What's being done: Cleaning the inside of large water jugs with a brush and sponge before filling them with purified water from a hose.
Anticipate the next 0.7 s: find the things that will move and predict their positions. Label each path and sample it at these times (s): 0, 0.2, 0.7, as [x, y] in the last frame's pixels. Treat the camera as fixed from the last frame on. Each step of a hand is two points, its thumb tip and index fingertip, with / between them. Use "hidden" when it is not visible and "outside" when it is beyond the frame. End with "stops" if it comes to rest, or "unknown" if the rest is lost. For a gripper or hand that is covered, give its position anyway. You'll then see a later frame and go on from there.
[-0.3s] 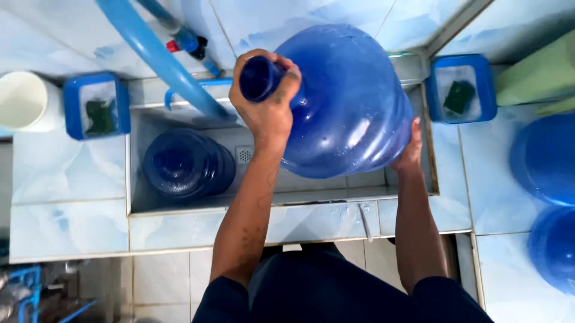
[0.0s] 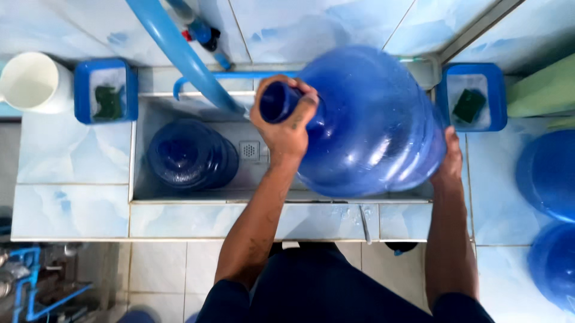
large blue water jug: [364, 123] [357, 132] [364, 143]
left hand: [309, 93]/[291, 87] [297, 99]/[280, 96] [261, 137]/[264, 134]
right hand: [440, 129]/[423, 122] [443, 122]/[428, 123] [444, 118]/[467, 138]

